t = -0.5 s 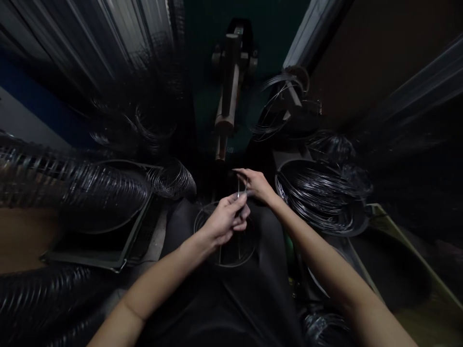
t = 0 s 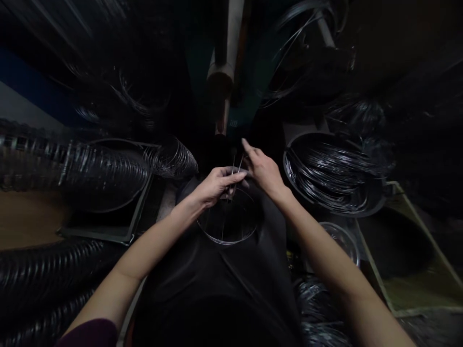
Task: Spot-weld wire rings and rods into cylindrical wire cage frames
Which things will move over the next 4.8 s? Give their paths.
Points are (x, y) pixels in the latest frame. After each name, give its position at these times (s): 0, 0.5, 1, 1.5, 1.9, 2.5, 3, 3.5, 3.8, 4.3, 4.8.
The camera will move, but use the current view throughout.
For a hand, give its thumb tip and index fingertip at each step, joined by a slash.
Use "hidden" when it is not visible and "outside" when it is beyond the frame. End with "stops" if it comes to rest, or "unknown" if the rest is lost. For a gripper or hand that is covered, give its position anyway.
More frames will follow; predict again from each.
wire cage frame with loop handles: (229, 207) (224, 205) (225, 203) (222, 205) (220, 205) (226, 206) (226, 208) (231, 172) (231, 156) (224, 150) (221, 147)
left hand: (248, 174)/(249, 175) (230, 163)/(235, 168) (248, 150)/(247, 155) (237, 158)/(246, 157) (228, 157)/(241, 148) (218, 211)/(226, 185) (215, 221)/(223, 208) (217, 182)/(220, 164) (217, 167)/(220, 146) (212, 154)/(207, 136) (211, 148)/(210, 126)
right hand: (246, 163)/(240, 150) (238, 207)/(228, 209) (252, 204)/(245, 204) (243, 206)/(230, 203) (233, 204)/(236, 210) (232, 201)/(232, 204) (219, 206)/(225, 203) (228, 138)/(237, 140) (224, 120)/(234, 126) (223, 111)/(233, 117) (222, 108)/(234, 115)

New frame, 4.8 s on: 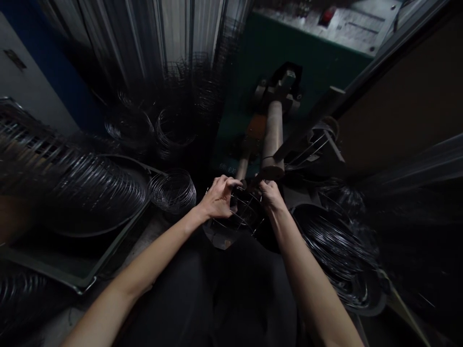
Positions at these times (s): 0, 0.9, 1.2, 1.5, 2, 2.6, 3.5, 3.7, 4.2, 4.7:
wire cage frame with loop handles: (245, 206) (240, 208) (239, 205) (238, 205) (239, 207) (225, 217) (254, 325) outside (225, 326) (229, 323)
left hand: (234, 203)/(241, 186) (225, 202)/(227, 179) (224, 199)/(225, 176) (223, 198)/(222, 174) (226, 200)/(226, 176) (208, 187)/(215, 178) (261, 254)/(242, 263) (251, 248)/(233, 253) (241, 235)/(234, 239) (243, 232)/(235, 237)
right hand: (254, 173)/(259, 179) (255, 172)/(261, 179) (251, 169)/(260, 178) (250, 168)/(259, 177) (257, 160)/(267, 169) (256, 178)/(259, 186) (321, 283)/(302, 255) (293, 289)/(281, 283) (274, 268)/(269, 267) (272, 285)/(273, 286)

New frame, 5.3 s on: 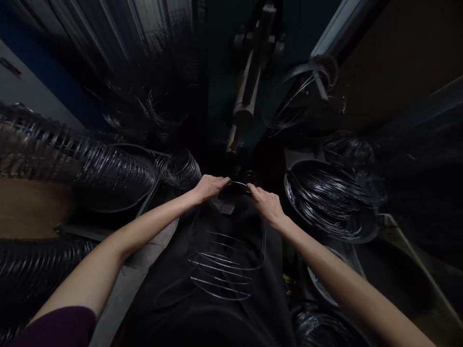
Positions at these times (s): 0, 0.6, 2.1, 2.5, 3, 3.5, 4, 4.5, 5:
wire cage frame with loop handles: (224, 249) (226, 237) (226, 227) (225, 232) (220, 215) (225, 198) (229, 185) (224, 172) (212, 166)
short metal rod: hidden hidden hidden hidden hidden hidden hidden (266, 184) (237, 159)
left hand: (229, 186)/(227, 184) (222, 157)/(222, 159) (224, 149)/(218, 154) (221, 156)/(217, 161) (186, 211)/(195, 216) unknown
right hand: (256, 197)/(248, 185) (252, 166)/(241, 155) (244, 154)/(244, 155) (253, 171)/(252, 177) (281, 182)/(273, 179) (332, 267)/(337, 266) (333, 268)/(337, 270) (267, 185)/(267, 189) (238, 160)/(241, 164)

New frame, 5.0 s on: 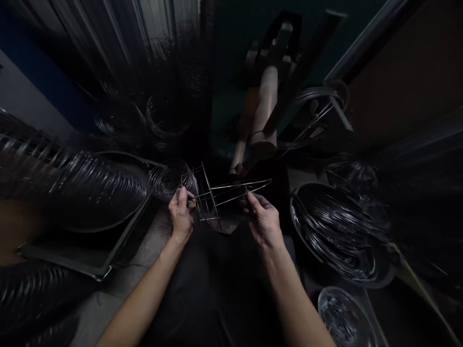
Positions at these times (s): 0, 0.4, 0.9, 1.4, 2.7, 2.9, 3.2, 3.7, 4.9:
wire cage frame with loop handles: (215, 195) (213, 193) (211, 194) (214, 197) (210, 218) (216, 224) (223, 226) (226, 234) (211, 198)
short metal rod: (246, 189) (244, 186) (241, 184) (241, 181) hidden hidden hidden hidden hidden
left hand: (183, 188)/(190, 198) (183, 186)/(190, 196) (185, 181)/(191, 191) (189, 177)/(192, 187) (189, 230)/(195, 228) (175, 200)/(192, 208) (184, 202)/(193, 215) (197, 222)/(203, 234) (185, 194)/(188, 208)
right hand: (248, 192)/(250, 195) (243, 190)/(248, 192) (241, 187)/(246, 190) (245, 186)/(248, 188) (230, 220)/(228, 222) (233, 245)/(228, 242) (297, 282)/(293, 270) unknown

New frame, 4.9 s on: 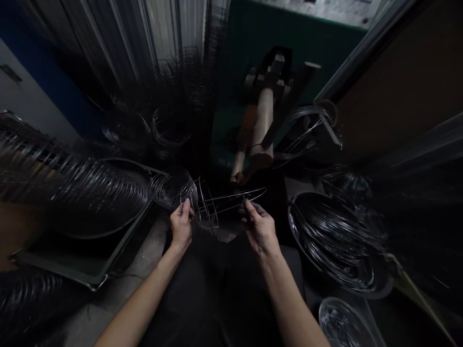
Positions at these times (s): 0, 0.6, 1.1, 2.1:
left hand: (188, 200)/(190, 214) (191, 194)/(193, 209) (191, 190)/(193, 205) (187, 181)/(192, 195)
right hand: (246, 200)/(247, 204) (242, 195)/(246, 199) (242, 192)/(246, 197) (252, 210)/(252, 210)

